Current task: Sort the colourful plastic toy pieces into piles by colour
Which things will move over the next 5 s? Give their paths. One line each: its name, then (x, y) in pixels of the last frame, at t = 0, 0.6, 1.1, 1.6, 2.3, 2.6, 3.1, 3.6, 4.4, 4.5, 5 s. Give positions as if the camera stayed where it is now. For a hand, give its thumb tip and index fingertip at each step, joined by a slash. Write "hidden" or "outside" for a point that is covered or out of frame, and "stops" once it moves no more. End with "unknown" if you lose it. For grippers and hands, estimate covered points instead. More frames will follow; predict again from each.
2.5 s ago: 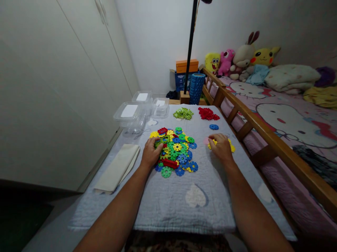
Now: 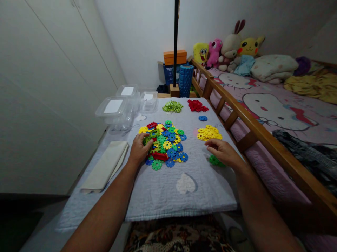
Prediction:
stack of red plastic discs: (160, 157) (162, 160) (163, 159) (163, 156) (162, 156) (162, 156) (161, 154) (160, 150) (160, 148) (160, 148) (160, 152)
blue snowflake disc: (184, 157) (185, 155) (208, 118) (204, 118) hidden hidden hidden hidden hidden hidden hidden
green snowflake disc: (181, 132) (181, 132) (181, 132) (181, 132) (181, 132) (181, 132) (182, 131) (196, 118) (215, 155) hidden hidden
left hand: (152, 140)/(150, 136) (158, 153)/(152, 136) (159, 164)/(155, 138) (160, 155)/(154, 137) (160, 155)/(154, 137) (160, 159)/(155, 137) (161, 157)/(155, 137) (160, 152)/(154, 136) stops
right hand: (207, 148)/(204, 146) (187, 156)/(186, 156) (208, 119)/(210, 118) (203, 116)/(205, 116) (201, 135)/(201, 130) (191, 135)/(189, 128) (183, 130)/(181, 131) (197, 119)/(197, 118) (213, 149)/(210, 148) (200, 145)/(196, 144) (179, 147)/(175, 142)

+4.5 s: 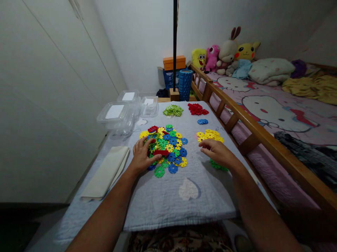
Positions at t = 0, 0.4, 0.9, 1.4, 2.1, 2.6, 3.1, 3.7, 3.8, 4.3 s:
blue snowflake disc: (183, 152) (183, 151) (187, 150) (204, 119) (207, 121) hidden hidden hidden hidden hidden
blue snowflake disc: hidden hidden (174, 141) (174, 141) (174, 141) (174, 141) (174, 141) (200, 120) stops
right hand: (202, 149)/(198, 148) (181, 152)/(177, 146) (187, 148)/(185, 148) (206, 118)/(207, 116) (211, 121)/(212, 120) (182, 137)/(180, 137) (177, 141)/(177, 141) (202, 120)/(203, 118) (203, 120)/(203, 117) (199, 122)/(198, 122)

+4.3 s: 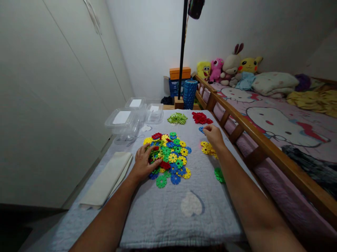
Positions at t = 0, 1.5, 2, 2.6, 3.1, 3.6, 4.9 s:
yellow snowflake disc: (184, 152) (207, 143) hidden hidden hidden hidden hidden
blue snowflake disc: (189, 150) (189, 150) (189, 150) (193, 146) (208, 129) (205, 129) hidden
yellow snowflake disc: hidden (183, 144) (183, 144) (183, 144) (183, 144) (183, 144) (210, 143)
right hand: (203, 131)/(202, 131) (211, 141)/(210, 140) (195, 144)/(193, 143) (194, 144)/(193, 144) (212, 126)/(208, 125) (207, 128)/(204, 127) (213, 141)/(211, 142)

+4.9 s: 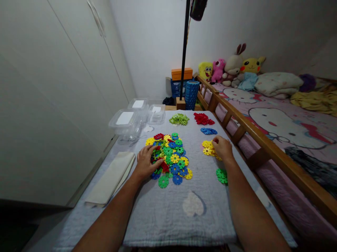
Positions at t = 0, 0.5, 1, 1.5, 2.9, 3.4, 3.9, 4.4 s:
green snowflake disc: (180, 150) (180, 150) (181, 149) (180, 150) (225, 169) hidden hidden hidden
yellow snowflake disc: hidden hidden hidden hidden (187, 159) (187, 159) (191, 159) (212, 146)
right hand: (214, 142)/(213, 143) (192, 148)/(190, 146) (181, 154)/(178, 149) (181, 156)/(177, 152) (225, 168)/(222, 167) (201, 166)/(196, 162) (195, 158)/(192, 159) (215, 147)/(214, 147)

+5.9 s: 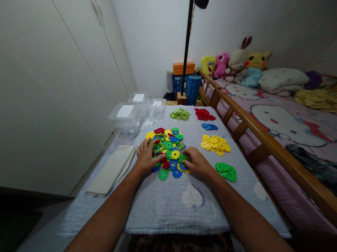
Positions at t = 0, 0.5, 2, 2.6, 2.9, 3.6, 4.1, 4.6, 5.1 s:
stack of red plastic discs: (165, 163) (165, 163) (163, 160) (164, 155) (164, 155) (163, 157) (161, 156) (160, 154) (160, 151)
green snowflake disc: (183, 158) (221, 157) hidden hidden hidden hidden hidden hidden hidden
yellow snowflake disc: (184, 156) (184, 156) (194, 154) (219, 141) hidden hidden hidden hidden hidden
yellow snowflake disc: hidden (183, 156) (183, 156) (183, 156) (183, 156) (183, 156) (181, 156) (214, 138) (222, 140)
left hand: (164, 155)/(158, 142) (163, 154)/(159, 142) (167, 171)/(162, 143) (168, 164)/(162, 143) (168, 163)/(162, 142) (168, 167)/(163, 143) (168, 163)/(162, 143) (166, 158)/(162, 142) (163, 155)/(161, 140)
right hand: (185, 161)/(182, 158) (221, 153)/(219, 153) (197, 153)/(196, 154) (219, 140)/(217, 140) (218, 154)/(217, 150) (216, 169)/(213, 163) (182, 158)/(180, 152) (212, 140)/(212, 138) (222, 139)/(221, 141)

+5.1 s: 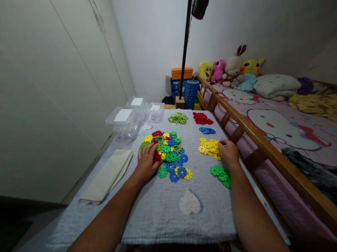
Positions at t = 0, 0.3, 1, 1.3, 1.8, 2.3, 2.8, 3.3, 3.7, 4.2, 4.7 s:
green snowflake disc: (175, 156) (175, 156) (180, 155) (201, 155) (225, 172) hidden hidden hidden hidden hidden hidden
blue snowflake disc: (182, 172) (182, 172) (182, 172) (182, 172) (182, 172) (182, 172) (182, 172) (182, 172) (184, 171) (207, 132) (206, 131)
right hand: (219, 143)/(218, 145) (193, 150)/(191, 150) (178, 161)/(179, 159) (202, 152)/(204, 155) (226, 170)/(227, 172) (215, 175)/(213, 169) (211, 179)/(206, 173) (196, 178)/(194, 175) (183, 175)/(182, 172) (206, 132)/(208, 130) (209, 133)/(208, 132)

